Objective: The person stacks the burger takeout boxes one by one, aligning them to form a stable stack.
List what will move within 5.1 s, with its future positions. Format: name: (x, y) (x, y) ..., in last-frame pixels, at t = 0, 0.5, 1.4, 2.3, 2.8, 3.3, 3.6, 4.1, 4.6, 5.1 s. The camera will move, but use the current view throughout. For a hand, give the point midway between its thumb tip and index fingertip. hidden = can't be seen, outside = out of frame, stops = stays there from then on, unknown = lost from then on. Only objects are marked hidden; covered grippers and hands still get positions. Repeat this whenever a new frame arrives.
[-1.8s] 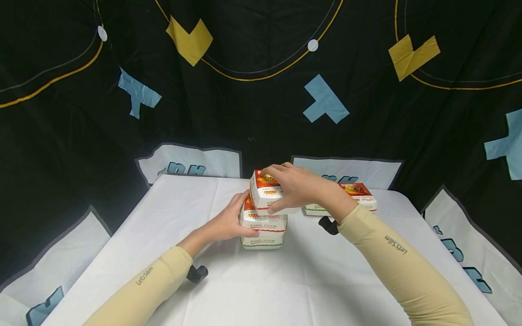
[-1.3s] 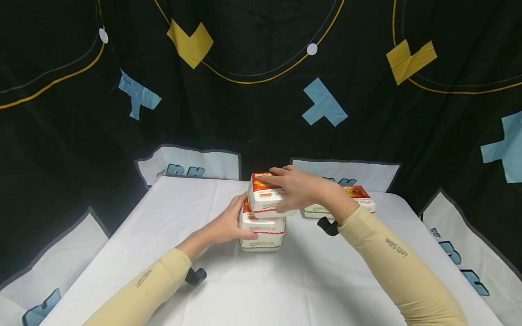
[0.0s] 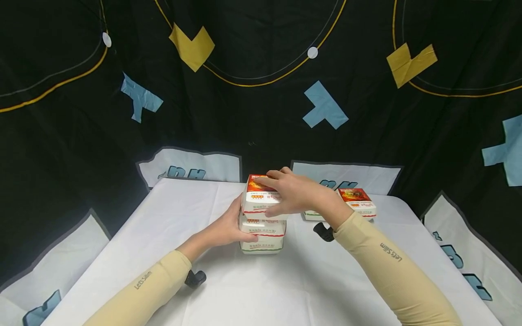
left hand: (252, 214) (252, 215) (252, 217) (244, 194) (248, 193) stops
right hand: (255, 197) (253, 198) (252, 199) (252, 198) (251, 198) (252, 198) (256, 197) (275, 183) (292, 178) (299, 183)

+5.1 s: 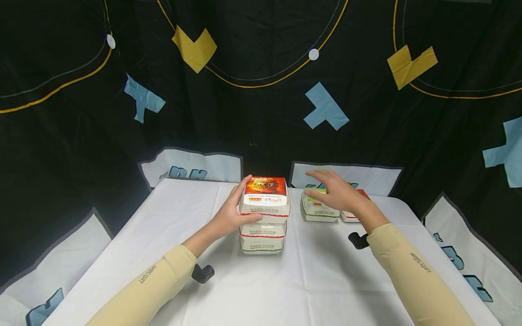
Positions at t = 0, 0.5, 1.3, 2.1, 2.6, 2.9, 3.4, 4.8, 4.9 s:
right hand: (299, 183) (301, 189) (302, 196) (302, 199) (303, 202) (302, 203) (304, 205) (303, 196) (303, 196)

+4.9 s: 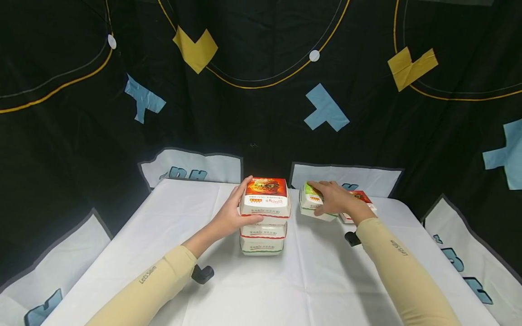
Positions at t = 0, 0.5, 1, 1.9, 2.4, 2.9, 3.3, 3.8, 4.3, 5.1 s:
green-topped burger box: (319, 200) (319, 198) (319, 194) (317, 184) (314, 179) (313, 175) (311, 174) (306, 172) (299, 171) (281, 174)
right hand: (303, 197) (304, 194) (305, 190) (303, 183) (302, 178) (303, 174) (300, 174) (295, 172) (287, 171) (271, 174)

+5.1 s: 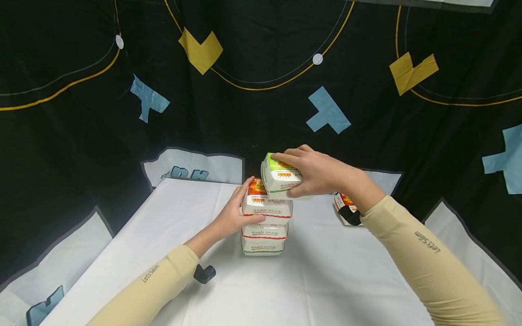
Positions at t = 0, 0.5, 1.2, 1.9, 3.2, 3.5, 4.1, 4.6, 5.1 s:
green-topped burger box: (284, 175) (277, 178) (272, 179) stops
left hand: (253, 195) (253, 196) (255, 197) (256, 198) (250, 172) stops
right hand: (274, 174) (267, 177) (259, 177) (258, 179) (260, 179) (260, 179) (259, 179) (272, 167) (296, 159)

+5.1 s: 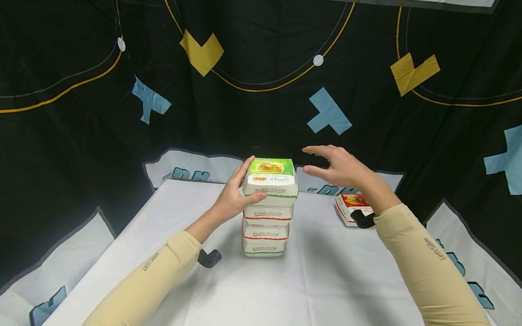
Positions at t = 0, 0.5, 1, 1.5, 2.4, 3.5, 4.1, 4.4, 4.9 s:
right hand: (297, 160) (313, 168) (324, 180) (328, 189) (334, 200) (340, 210) (339, 210) (339, 210) (338, 206)

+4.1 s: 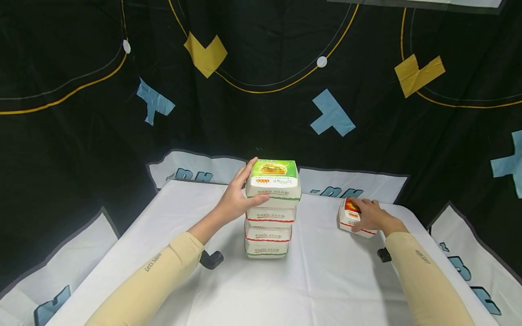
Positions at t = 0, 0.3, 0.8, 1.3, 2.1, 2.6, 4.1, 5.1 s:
red-topped burger box: (358, 217) (358, 218) (358, 215) (357, 209) (355, 200) (353, 193) (339, 172) (324, 152)
right hand: (343, 214) (343, 213) (342, 210) (341, 204) (339, 197) (337, 191) (326, 169) (314, 150)

